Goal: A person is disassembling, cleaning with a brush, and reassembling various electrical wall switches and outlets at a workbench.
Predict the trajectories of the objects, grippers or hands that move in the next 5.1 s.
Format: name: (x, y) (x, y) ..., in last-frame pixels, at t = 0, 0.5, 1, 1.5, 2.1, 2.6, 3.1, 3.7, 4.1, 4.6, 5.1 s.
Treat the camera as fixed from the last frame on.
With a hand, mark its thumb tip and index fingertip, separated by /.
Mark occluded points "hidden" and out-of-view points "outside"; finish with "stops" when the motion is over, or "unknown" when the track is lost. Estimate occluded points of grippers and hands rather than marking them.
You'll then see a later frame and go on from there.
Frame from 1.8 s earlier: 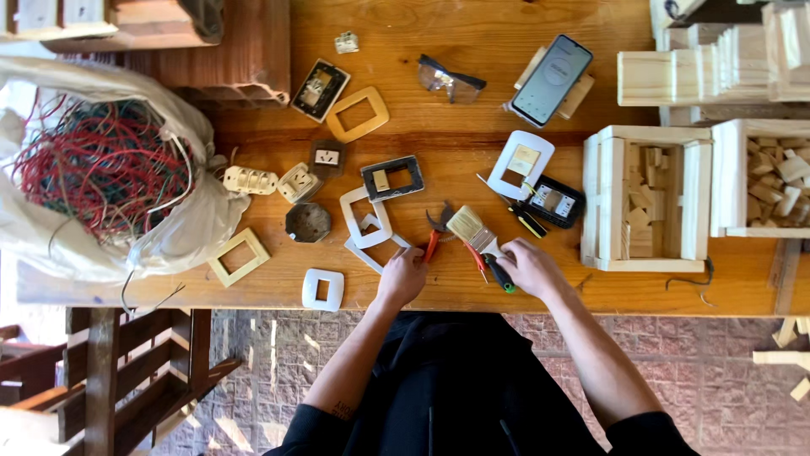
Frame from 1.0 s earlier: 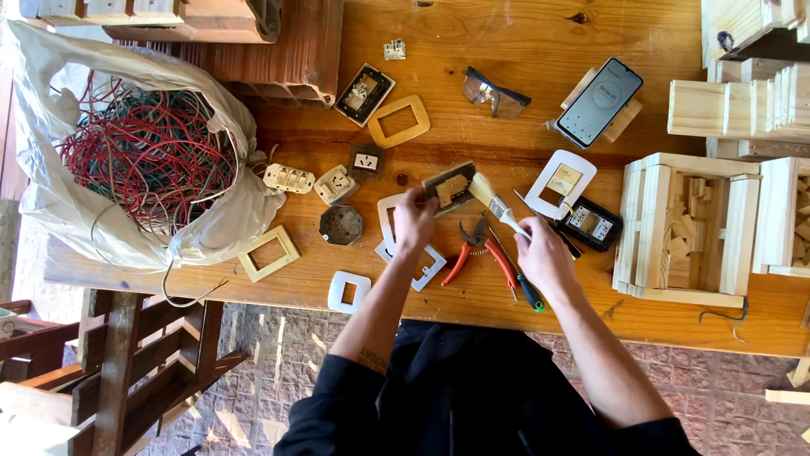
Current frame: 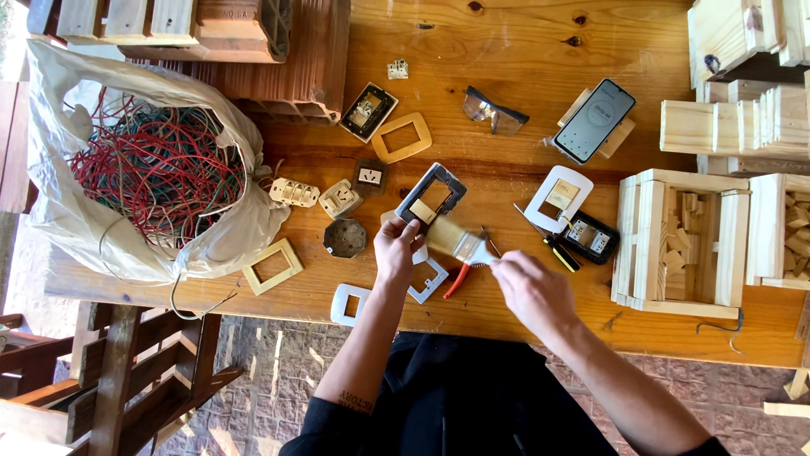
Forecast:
black switch mounting frame: (430, 198) (429, 203) (387, 217) (384, 240) (360, 259) (366, 254) (369, 243) (403, 237) (425, 245) (441, 245) (443, 245)
white-handled paintbrush: (471, 250) (458, 261) (488, 217) stops
white rounded cover plate: (402, 233) (402, 233) (402, 233) (408, 237) (400, 228) (425, 190) stops
gray rectangular cover frame: (425, 276) (425, 276) (425, 276) (425, 276) (425, 276) (425, 276) (410, 275) (417, 246) (432, 243) (443, 244) (444, 243)
left hand: (415, 221)/(411, 222) (413, 228)/(411, 232) (383, 242)/(380, 246) (384, 270)/(379, 271) (370, 288)/(363, 288) (374, 282)/(368, 282) (376, 271)/(369, 274) (394, 269)/(398, 268) (411, 272)/(418, 264) (429, 280)/(439, 271) (426, 267)/(428, 283)
right hand: (499, 273)/(497, 274) (490, 278)/(490, 282) (506, 243)/(507, 237) (416, 241)/(428, 227) (413, 224)/(422, 226) (430, 242)/(433, 241) (425, 269)/(434, 264) (429, 246)/(440, 249) (444, 241)/(453, 247) (456, 236)/(460, 236) (462, 237)/(461, 239)

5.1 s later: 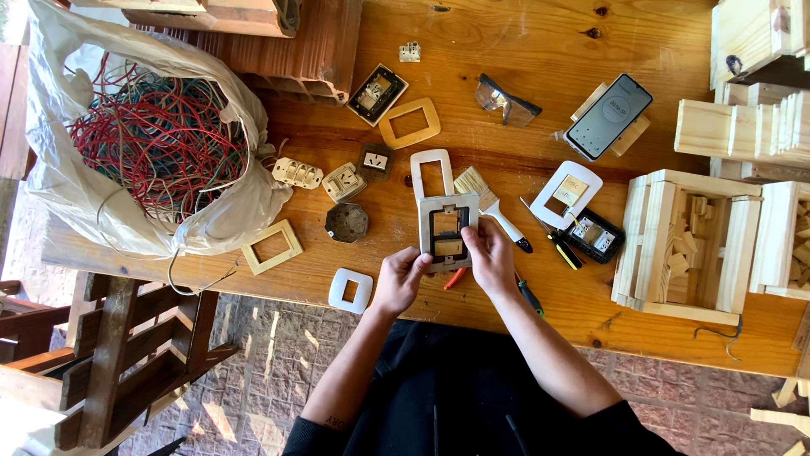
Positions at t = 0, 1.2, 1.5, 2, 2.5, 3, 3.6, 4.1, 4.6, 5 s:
black switch mounting frame: (447, 234) (438, 248) (435, 250) (435, 253) (439, 253) (444, 266) (445, 260) stops
gray rectangular cover frame: (448, 232) (435, 255) (435, 259) (435, 262) (444, 265) (444, 261) stops
left hand: (428, 255)/(429, 272) (402, 255)/(403, 255) (396, 257)/(402, 259) (403, 252)/(402, 252) (437, 278)/(439, 272) (431, 253)/(425, 251) (432, 233)/(427, 236) (433, 238)/(428, 234) (436, 236)/(434, 232) (436, 233)/(436, 231)
right hand: (466, 227)/(465, 229) (471, 261)/(468, 252) (468, 261)/(465, 264) (467, 266)/(461, 268) (463, 274)/(456, 265) (462, 255)/(464, 239) (457, 231)/(461, 239) (458, 230)/(459, 230) (462, 226)/(450, 233) (461, 226)/(460, 251)

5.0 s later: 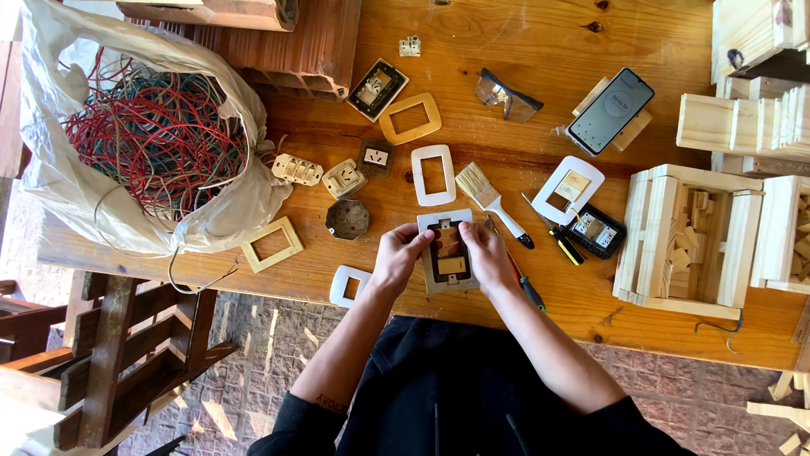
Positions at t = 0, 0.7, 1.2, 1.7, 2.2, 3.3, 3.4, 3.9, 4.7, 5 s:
black switch mounting frame: (448, 252) (448, 252) (445, 252) (424, 264) (363, 254) (348, 256) (362, 251) (379, 231) (415, 225) (415, 221)
white rounded cover plate: (433, 175) (433, 175) (433, 175) (433, 175) (433, 175) (433, 175) (435, 173) (425, 187) (414, 223) (414, 220)
gray rectangular cover frame: (448, 251) (448, 251) (445, 251) (431, 263) (428, 246) (428, 259) stops
left hand: (437, 228)/(437, 227) (444, 240)/(443, 236) (441, 240)/(441, 235) (400, 233)/(424, 237) (325, 239)/(342, 240) (312, 231)/(330, 238) (329, 226)/(343, 235) (358, 199)/(371, 212) (392, 194)/(408, 203) (402, 196)/(404, 185)
right hand: (462, 222)/(461, 247) (464, 222)/(454, 239) (463, 223)/(456, 226) (439, 243)/(446, 230) (430, 229)/(442, 223) (435, 192)/(446, 179) (443, 186)/(460, 170) (433, 193)/(449, 187) (426, 228)/(441, 215) (435, 230)/(437, 229)

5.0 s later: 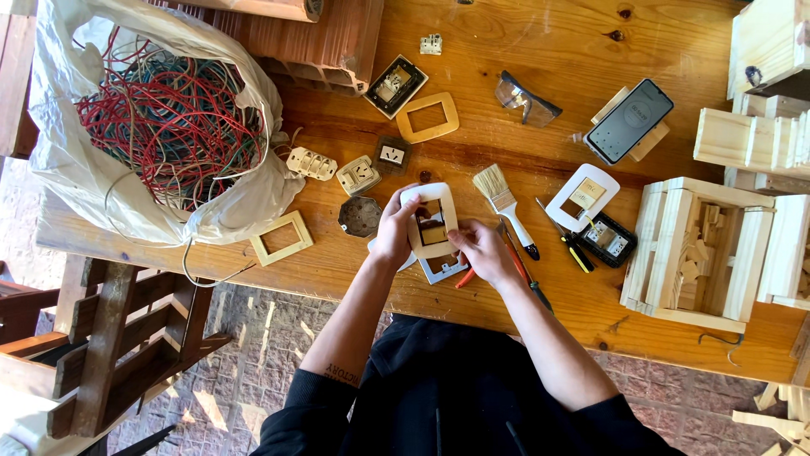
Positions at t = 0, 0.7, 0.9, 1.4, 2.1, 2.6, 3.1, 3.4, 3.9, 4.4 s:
black switch mounting frame: (430, 222) (438, 216) (442, 216) (442, 216) (449, 234) (447, 227) (442, 225) (440, 241) stops
white rounded cover plate: (430, 220) (438, 211) (442, 212) (442, 212) (451, 229) (448, 222) (443, 223) (440, 236) (444, 237) (445, 242)
left hand: (419, 196)/(419, 185) (440, 228)/(415, 190) (434, 235)/(419, 199) (436, 238)/(426, 206) (443, 254)/(429, 242) (440, 249)/(427, 245) (431, 250)/(425, 243) (429, 242)/(421, 225) (434, 253)/(439, 254) (441, 269)/(443, 271)
right hand: (450, 232)/(452, 230) (453, 234)/(455, 227) (462, 231)/(461, 226) (462, 235)/(462, 229) (463, 251)/(468, 241) (458, 244)/(466, 234) (455, 263)/(457, 246) (457, 263)/(462, 248) (471, 247)/(470, 244) (469, 255)/(474, 260)

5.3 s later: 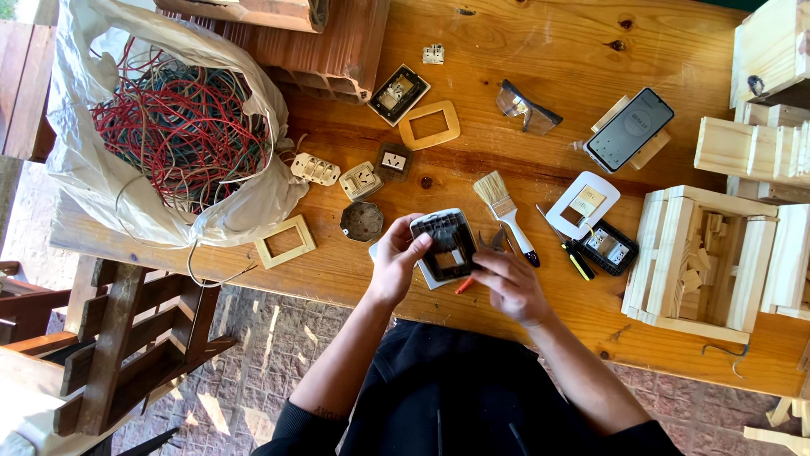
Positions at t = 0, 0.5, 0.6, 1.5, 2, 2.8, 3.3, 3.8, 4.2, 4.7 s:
black switch mounting frame: (445, 246) (458, 262) (457, 266) (449, 248) (473, 250) (451, 247) (470, 250) (469, 251) (461, 242) (448, 242)
white-handled paintbrush: (505, 214) (505, 214) (505, 214) (505, 214) (505, 214) (505, 214) (506, 212) (538, 238) (481, 276) (483, 233)
white rounded cover plate: (440, 244) (455, 248) (455, 250) (449, 251) (471, 250) (450, 247) (469, 248) (469, 250) (459, 245) (446, 242)
left hand: (428, 236)/(424, 216) (447, 257)/(450, 241) (449, 259)/(452, 246) (418, 238)/(427, 232) (441, 240)/(465, 246) (423, 227)/(458, 222) (445, 225)/(479, 221) (441, 228)/(479, 228) (430, 229)/(467, 229) (413, 223)/(451, 219)
right hand: (480, 271)/(474, 276) (476, 253)/(468, 238) (472, 253)/(469, 243) (493, 251)/(482, 231) (494, 236)/(492, 245) (533, 276)/(544, 268) (519, 256)/(532, 253) (563, 240)/(556, 241) (501, 273)/(496, 273) (493, 252)/(491, 254)

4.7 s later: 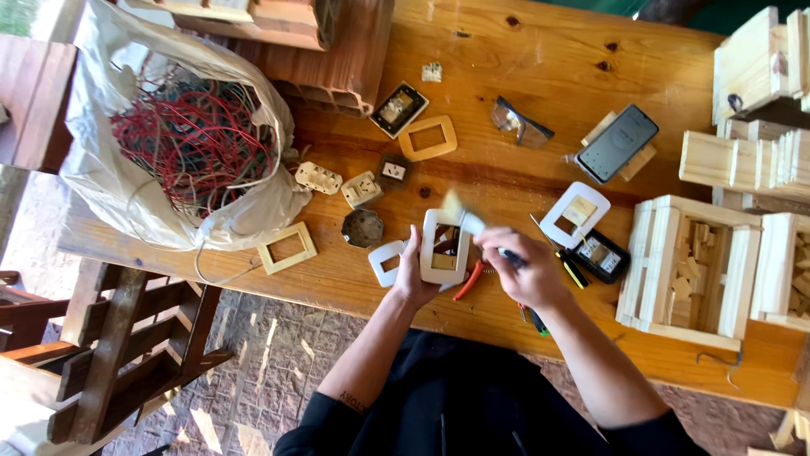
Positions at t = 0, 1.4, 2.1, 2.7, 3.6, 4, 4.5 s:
black switch mounting frame: (445, 246) (450, 239) (462, 251) (453, 242) (459, 253) (434, 241) (408, 263)
white-handled paintbrush: (477, 228) (491, 249) (493, 212) (502, 232) (503, 268) (507, 265) (485, 156)
white rounded cover plate: (444, 246) (449, 240) (462, 250) (453, 242) (468, 243) (477, 231) (438, 147)
left hand: (413, 227)/(449, 225) (428, 225)/(450, 222) (447, 224)/(471, 229) (432, 221)/(457, 219) (457, 228)/(473, 232) (419, 223)/(443, 220) (393, 246)/(412, 241)
right hand: (487, 250)/(486, 251) (512, 241)/(503, 243) (503, 244)/(501, 245) (522, 240)/(519, 239) (462, 236)/(488, 208) (461, 223)/(486, 200) (439, 174)/(421, 145)

